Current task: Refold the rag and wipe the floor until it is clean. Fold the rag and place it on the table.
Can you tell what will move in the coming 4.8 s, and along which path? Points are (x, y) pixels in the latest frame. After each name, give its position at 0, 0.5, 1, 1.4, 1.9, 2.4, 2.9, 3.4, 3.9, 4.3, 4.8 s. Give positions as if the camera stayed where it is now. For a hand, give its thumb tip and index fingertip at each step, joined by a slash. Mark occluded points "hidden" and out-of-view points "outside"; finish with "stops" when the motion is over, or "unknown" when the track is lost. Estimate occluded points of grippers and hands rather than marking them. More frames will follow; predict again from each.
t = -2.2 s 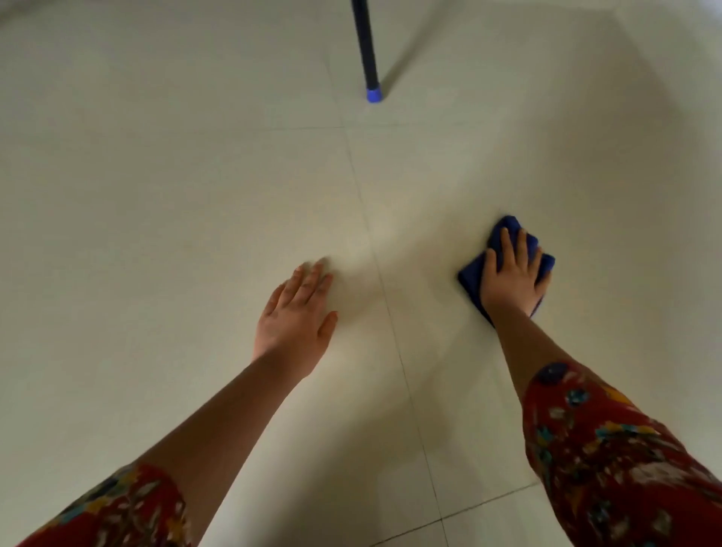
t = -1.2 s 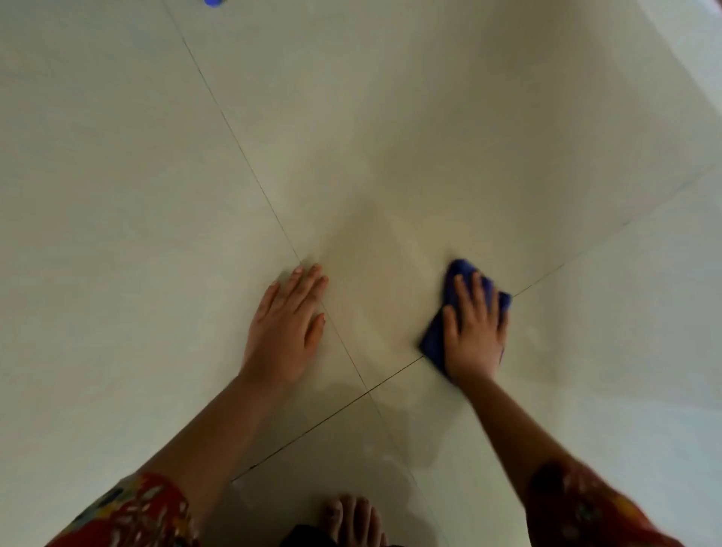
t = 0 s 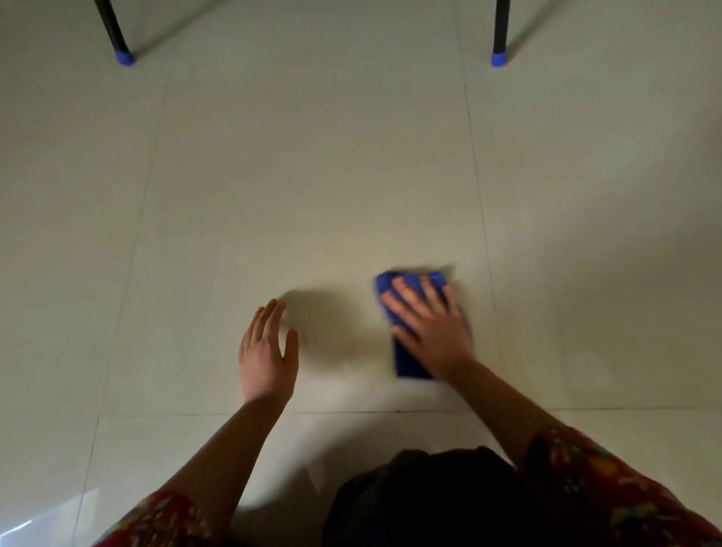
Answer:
blue cloth rag: (420, 323) (371, 354) (384, 300) (398, 311) (355, 349) (249, 194) hidden hidden hidden hidden hidden
left hand: (293, 329)/(283, 305) (329, 337)/(325, 301) (344, 302)/(343, 239) (378, 314)/(384, 295) (327, 237)/(340, 243) outside/(255, 22) unknown
right hand: (396, 325)/(390, 292) (382, 322)/(372, 310) (363, 264)/(311, 251) (400, 260)/(417, 250) (347, 259)/(350, 260) (272, 8)/(267, 10) unknown

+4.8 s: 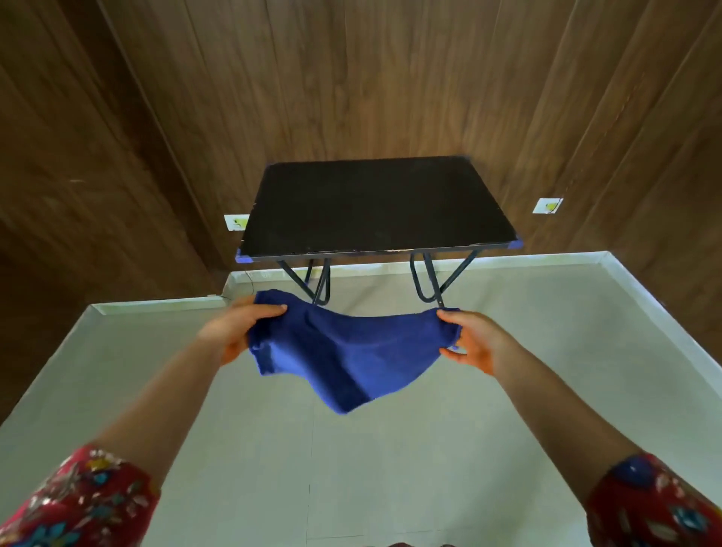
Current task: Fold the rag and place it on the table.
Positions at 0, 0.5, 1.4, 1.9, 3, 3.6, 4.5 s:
blue cloth rag: (350, 347) (378, 364) (390, 332) (376, 344) (394, 393) (358, 371) (360, 365)
left hand: (288, 309)/(286, 304) (302, 312)/(307, 313) (296, 278)/(301, 280) (377, 288)/(383, 287) (349, 375)/(357, 347) (318, 352)/(342, 347) (332, 307)/(350, 295)
right hand: (435, 309)/(429, 311) (455, 318)/(463, 312) (479, 284)/(469, 277) (413, 285)/(392, 275) (425, 368)/(417, 369) (455, 334)/(437, 332) (432, 336)/(399, 348)

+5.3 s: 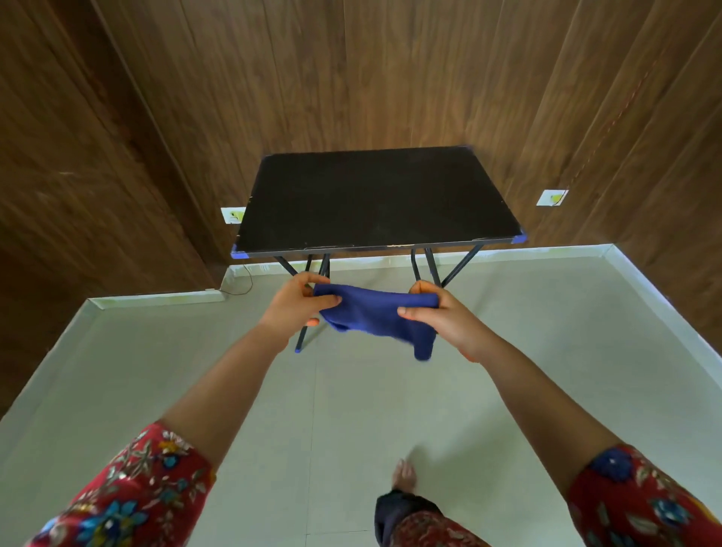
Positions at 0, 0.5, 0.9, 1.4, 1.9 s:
blue cloth rag: (377, 315) (364, 270) (368, 240) (360, 205) (356, 211)
left hand: (338, 298)/(331, 283) (355, 248)/(370, 262) (358, 228)/(363, 236) (345, 209)/(346, 193) (342, 218)/(335, 212)
right hand: (396, 311)/(410, 308) (364, 270)/(360, 276) (380, 231)/(372, 235) (370, 202)/(369, 192) (366, 217)/(369, 214)

